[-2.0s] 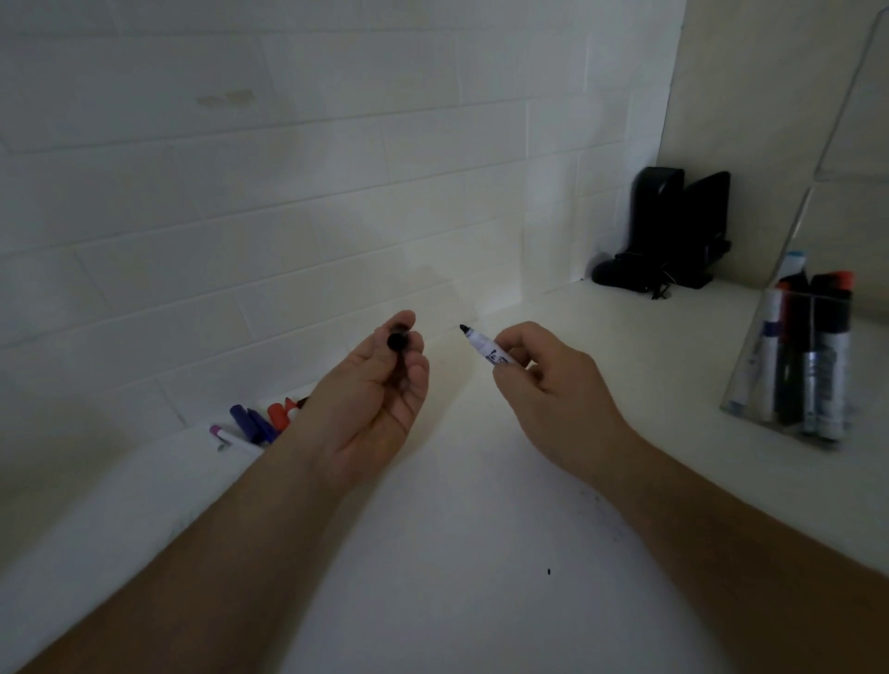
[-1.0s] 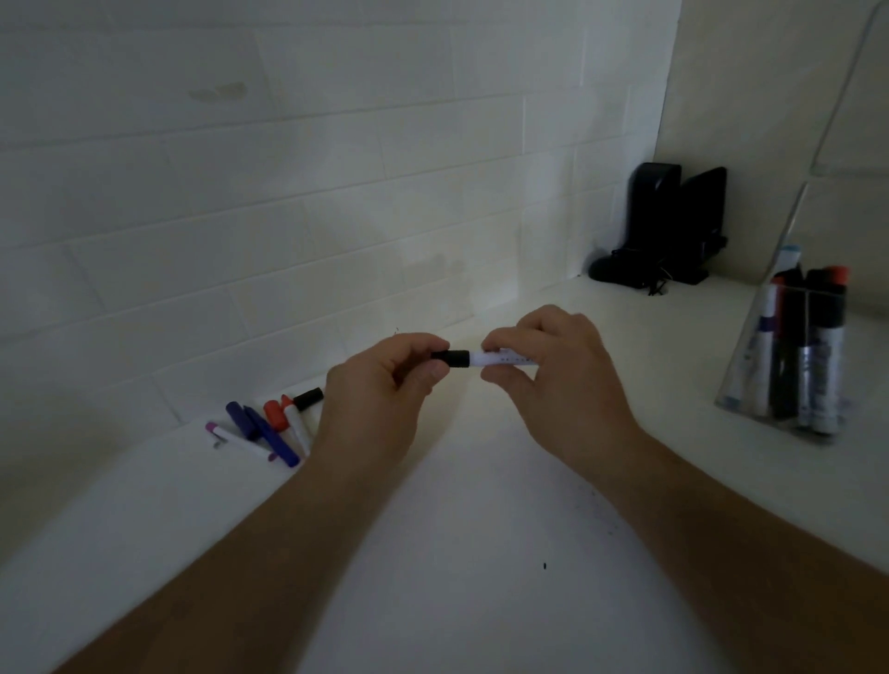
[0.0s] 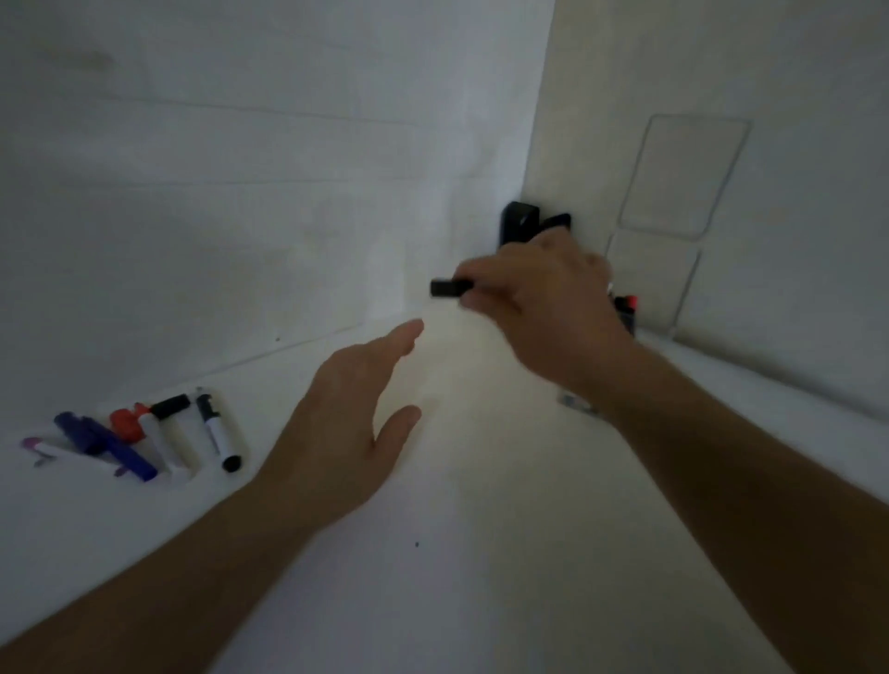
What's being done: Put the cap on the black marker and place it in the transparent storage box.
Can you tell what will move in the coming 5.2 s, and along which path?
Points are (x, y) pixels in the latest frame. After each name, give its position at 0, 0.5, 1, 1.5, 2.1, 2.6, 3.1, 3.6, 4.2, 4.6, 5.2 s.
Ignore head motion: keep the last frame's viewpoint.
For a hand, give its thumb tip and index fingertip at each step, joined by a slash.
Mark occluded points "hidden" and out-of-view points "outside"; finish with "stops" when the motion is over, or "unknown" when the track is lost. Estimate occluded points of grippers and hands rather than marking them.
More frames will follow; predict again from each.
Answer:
black marker with white barrel: (479, 288) (637, 351) hidden hidden hidden hidden hidden hidden hidden hidden hidden
black marker cap: (449, 288) (635, 284) hidden hidden hidden hidden hidden hidden hidden hidden hidden
black marker with black-and-white barrel: (217, 429) (217, 429) (217, 429) (226, 399) (357, 373) (356, 372) (356, 369) (348, 343) (330, 363) (349, 350) (348, 359)
black marker cap: (169, 407) (169, 407) (170, 405) (171, 404) (281, 354) (257, 348) (271, 344) (252, 338) (266, 343) (298, 349) (304, 359)
left hand: (414, 408)/(414, 323) (425, 454)/(459, 406) (271, 343)/(290, 335) (177, 409)/(165, 420) (270, 346)/(289, 343) (262, 346)/(277, 351) (273, 353)/(279, 324) (243, 327)/(270, 315) (249, 333)/(269, 330) (287, 360)/(289, 329) (309, 360)/(317, 358)
right hand: (462, 289)/(455, 279) (630, 295)/(629, 272) (441, 332)/(433, 301) (236, 418)/(245, 421) (376, 385)/(347, 365) (378, 379)/(347, 360) (378, 380)/(349, 359) (357, 347)/(341, 331) (331, 367)/(323, 359) (355, 363)/(356, 338) (354, 360)/(342, 355)

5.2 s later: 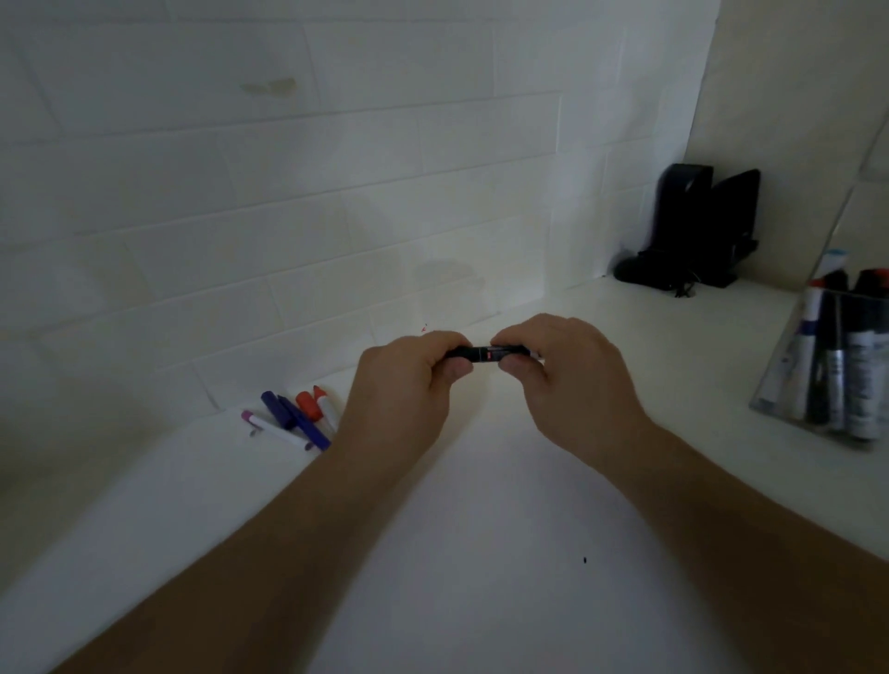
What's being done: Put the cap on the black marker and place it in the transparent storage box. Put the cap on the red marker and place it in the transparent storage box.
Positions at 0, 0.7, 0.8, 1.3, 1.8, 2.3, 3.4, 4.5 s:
black marker with black-and-white barrel: (504, 354) (856, 202) outside outside hidden hidden hidden hidden
black marker cap: (463, 354) (806, 197) (867, 188) outside hidden hidden hidden hidden
red marker with white barrel: (328, 409) (328, 409) (328, 409) (328, 409) (328, 409) (328, 409) (486, 387) (511, 365)
red marker cap: (308, 406) (308, 406) (308, 406) (308, 406) (308, 406) (308, 406) hidden (409, 346)
left hand: (465, 355)/(472, 353) (589, 457)/(628, 406) (581, 463)/(630, 418) (558, 460)/(612, 413) (517, 416)/(552, 402) (256, 360)/(275, 345) (386, 347)/(401, 345) (392, 348)/(408, 348)
right hand: (507, 355)/(495, 349) (819, 214)/(792, 194) (888, 216)/(870, 201) outside outside/(883, 209) (340, 428)/(330, 402) (496, 396)/(499, 380) (492, 360)/(507, 381)

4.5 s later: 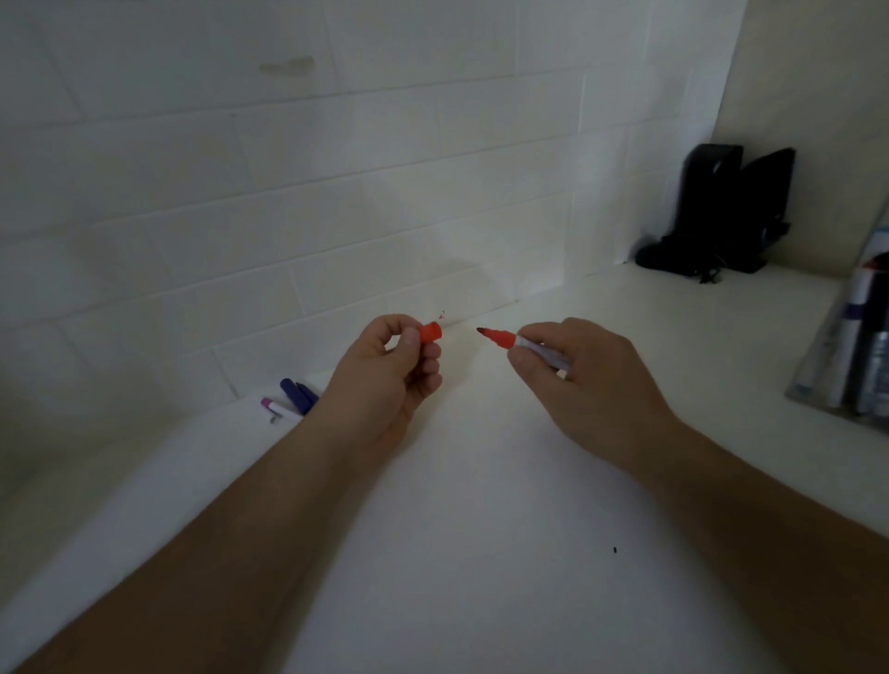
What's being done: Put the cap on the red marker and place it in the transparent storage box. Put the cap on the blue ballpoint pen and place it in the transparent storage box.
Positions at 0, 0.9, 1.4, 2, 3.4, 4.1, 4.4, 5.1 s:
red marker with white barrel: (536, 350) (522, 364) (520, 371) (586, 349) hidden hidden hidden outside
red marker cap: (429, 332) (473, 363) (475, 370) (553, 352) hidden hidden hidden outside
blue ballpoint pen: (308, 396) (308, 396) (308, 396) (308, 396) (308, 396) (308, 396) (320, 410) (514, 385)
blue pen cap: (293, 393) (293, 393) (293, 393) (293, 393) (293, 393) (293, 393) (300, 402) (404, 399)
left hand: (412, 334)/(428, 333) (475, 364)/(476, 354) (477, 377)/(476, 373) (522, 404)/(546, 356) (541, 447)/(578, 414) (280, 340)/(301, 330) (298, 382)/(313, 372) (406, 394)/(410, 378)
right hand: (515, 345)/(532, 367) (498, 366)/(498, 356) (493, 372)/(494, 368) (555, 356)/(548, 349) (741, 330)/(738, 277) (320, 418)/(337, 414) (332, 409)/(348, 393) (526, 383)/(537, 387)

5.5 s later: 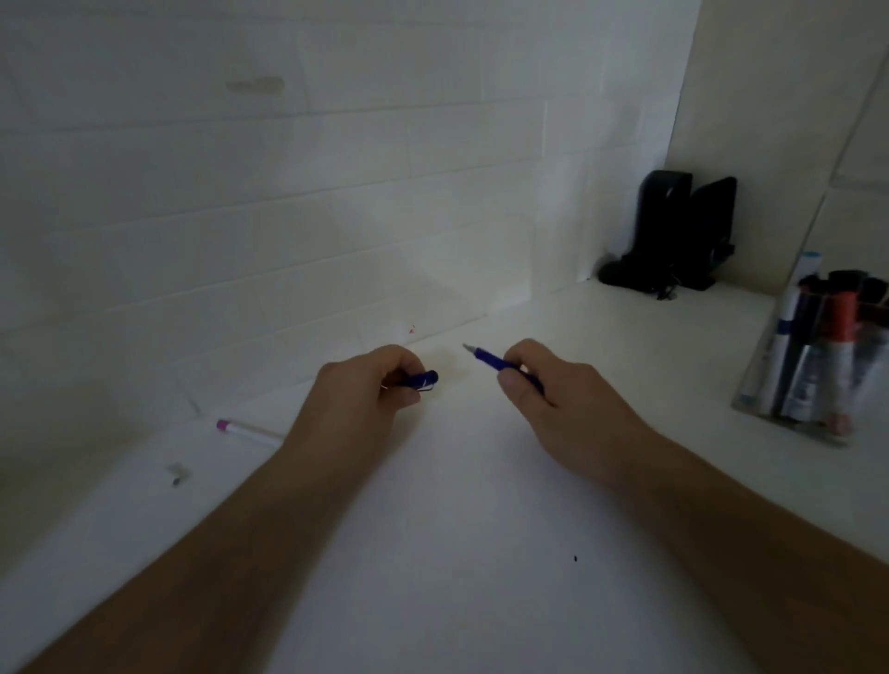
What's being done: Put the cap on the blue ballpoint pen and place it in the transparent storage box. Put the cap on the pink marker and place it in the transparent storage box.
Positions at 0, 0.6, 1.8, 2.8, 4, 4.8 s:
blue ballpoint pen: (501, 366) (482, 396) (500, 380) (490, 394) (860, 376) (860, 376)
blue pen cap: (420, 379) (415, 384) (416, 374) (458, 393) hidden hidden
left hand: (411, 393)/(423, 383) (406, 392)/(424, 384) (415, 385)/(441, 360) (474, 405)/(480, 387) (665, 447)/(695, 429) (171, 488)/(175, 475)
right hand: (506, 370)/(508, 380) (475, 392)/(476, 399) (492, 378)/(497, 394) (487, 385)/(474, 401) (875, 294)/(884, 239) (241, 456)/(247, 444)

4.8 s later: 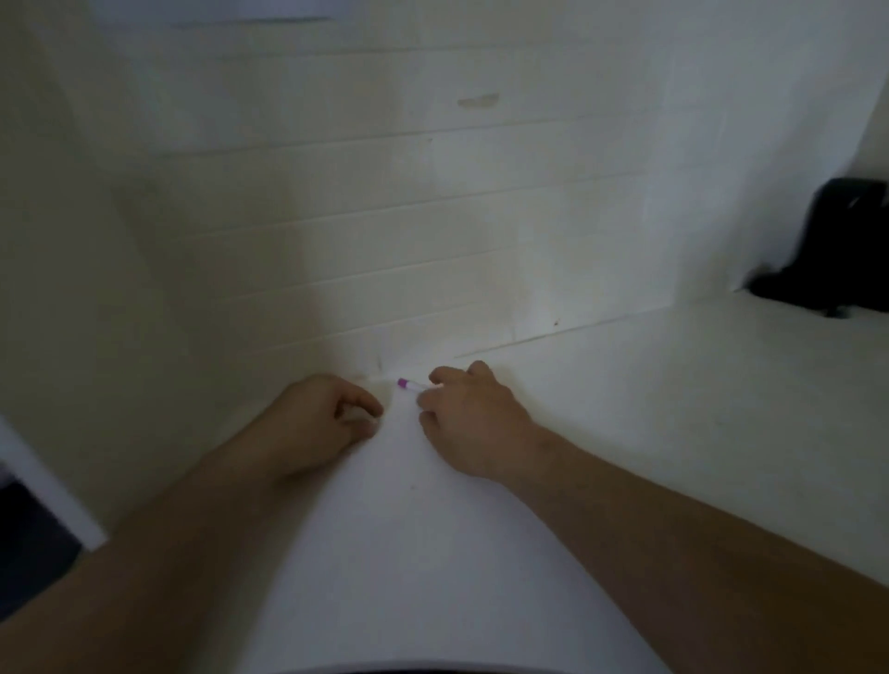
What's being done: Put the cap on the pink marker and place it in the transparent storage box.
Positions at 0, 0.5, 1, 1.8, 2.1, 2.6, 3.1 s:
thin white marker with pink ends: (420, 388) (679, 379) (719, 383) (712, 389) (718, 387) outside outside
small translucent white cap: hidden (556, 371) (655, 374) (670, 385) (678, 382) outside hidden
left hand: (376, 424)/(380, 414) (547, 381)/(550, 378) (639, 384)/(651, 377) (659, 386)/(656, 373) (666, 387)/(671, 375) outside outside
right hand: (428, 408)/(426, 400) (669, 385)/(646, 375) (673, 371)/(665, 360) (674, 381)/(670, 378) (679, 378)/(669, 373) outside outside

